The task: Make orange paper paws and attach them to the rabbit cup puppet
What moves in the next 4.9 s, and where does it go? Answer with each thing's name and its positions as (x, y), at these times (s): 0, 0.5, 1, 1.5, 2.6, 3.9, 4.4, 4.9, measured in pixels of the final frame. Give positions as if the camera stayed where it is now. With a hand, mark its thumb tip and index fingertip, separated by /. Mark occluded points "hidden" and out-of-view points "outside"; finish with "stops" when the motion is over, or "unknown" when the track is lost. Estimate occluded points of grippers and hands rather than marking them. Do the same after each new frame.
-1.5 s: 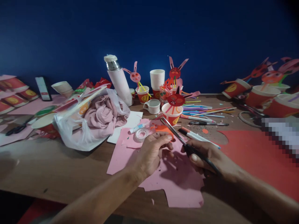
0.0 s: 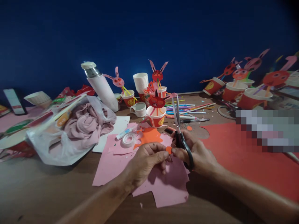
black-handled scissors: (179, 134) (178, 135) (176, 137) (171, 148) (167, 149) (169, 148) (169, 142) (169, 143)
small orange paper paw: (169, 150) (169, 150) (160, 144) (154, 139) stops
left hand: (171, 153)/(169, 157) (169, 148)/(167, 155) (162, 145)/(159, 147) (155, 140)/(153, 142) (155, 140)/(155, 141) (155, 141)/(154, 143) (156, 142)/(155, 143) (158, 143)/(157, 145)
right hand: (170, 149)/(171, 137) (170, 155)/(170, 140) (167, 155)/(168, 142) (173, 161)/(169, 153) (168, 161)/(165, 153) (171, 162)/(171, 158) (171, 154)/(173, 155) (170, 156)/(171, 156)

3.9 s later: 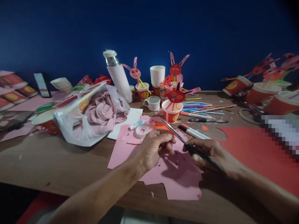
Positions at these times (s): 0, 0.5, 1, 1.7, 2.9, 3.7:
black-handled scissors: (186, 144) (187, 139) (187, 140) (187, 140) (188, 141) (197, 127)
small orange paper paw: (173, 136) (172, 134) (172, 135) (173, 134) (159, 122) (171, 121)
left hand: (172, 135)/(171, 138) (173, 137)/(172, 137) (175, 138)/(173, 140) (168, 139)/(171, 137) (158, 121)/(159, 121) (170, 122)/(170, 122)
right hand: (190, 158)/(186, 155) (190, 150)/(189, 152) (189, 152)/(186, 153) (189, 152)/(188, 153) (198, 146)/(187, 132) (214, 134)/(198, 126)

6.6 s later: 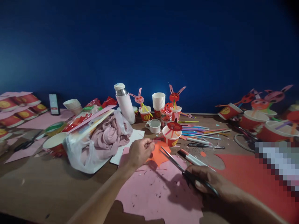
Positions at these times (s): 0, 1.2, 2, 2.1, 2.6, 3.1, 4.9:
black-handled scissors: (185, 173) (186, 174) (182, 173) (181, 173) (184, 173) (180, 179) (168, 192)
small orange paper paw: (154, 142) (159, 143) (165, 153) (165, 153) (163, 151) (149, 133) (147, 130)
orange paper scrap sheet: (160, 154) (167, 152) (176, 154) (177, 155) (176, 164) stops
left hand: (153, 143)/(153, 148) (158, 148)/(158, 152) (169, 159)/(162, 165) (169, 159)/(162, 165) (163, 154)/(157, 159) (149, 137)/(149, 142) (144, 135)/(146, 136)

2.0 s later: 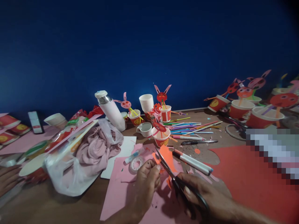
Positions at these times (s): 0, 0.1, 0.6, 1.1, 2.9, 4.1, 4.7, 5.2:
black-handled scissors: (175, 178) (175, 178) (177, 177) (174, 187) (161, 205) stops
small orange paper paw: (156, 158) (156, 158) (154, 157) (138, 139) (135, 137) (136, 136) (146, 142) (156, 155)
orange paper scrap sheet: (167, 159) (168, 159) (166, 167) stops
left hand: (160, 164)/(154, 172) (160, 165)/(154, 173) (154, 160)/(148, 167) (138, 144)/(140, 149) (133, 142)/(136, 143) (134, 143)/(136, 145) (144, 149)/(144, 151) (155, 159)/(156, 164)

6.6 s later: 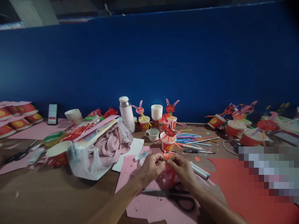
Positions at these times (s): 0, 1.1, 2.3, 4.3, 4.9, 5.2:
small orange paper paw: (166, 156) (188, 123) hidden hidden hidden hidden
small white mug: (154, 134) (154, 134) (154, 134) hidden (142, 133) (141, 139)
left hand: (165, 164)/(166, 166) (166, 162)/(168, 166) (165, 168)/(170, 172) (145, 152)/(144, 162) (139, 149)/(139, 158) (128, 142)/(132, 143)
right hand: (166, 159)/(169, 164) (187, 126)/(187, 131) (166, 119)/(165, 121) unknown

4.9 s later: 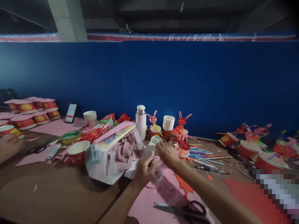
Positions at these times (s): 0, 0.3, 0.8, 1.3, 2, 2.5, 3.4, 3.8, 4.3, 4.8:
small white mug: (156, 142) (157, 148) (161, 153) (160, 151) (153, 143) (156, 143) stops
left hand: (155, 158)/(154, 168) (145, 150)/(148, 151) (152, 154)/(151, 162) (150, 154)/(150, 159) (148, 141)/(149, 150) (149, 143)/(151, 148) (176, 163)/(190, 169) (178, 167)/(192, 173) (187, 185)/(185, 182) (180, 176)/(177, 178)
right hand: (159, 148)/(158, 149) (162, 156)/(162, 159) (167, 163)/(165, 164) (193, 191)/(187, 190) (194, 205)/(193, 206) (193, 200)/(192, 203) (187, 191)/(181, 184) (188, 190)/(183, 188) (193, 182)/(193, 189) (204, 168)/(201, 171)

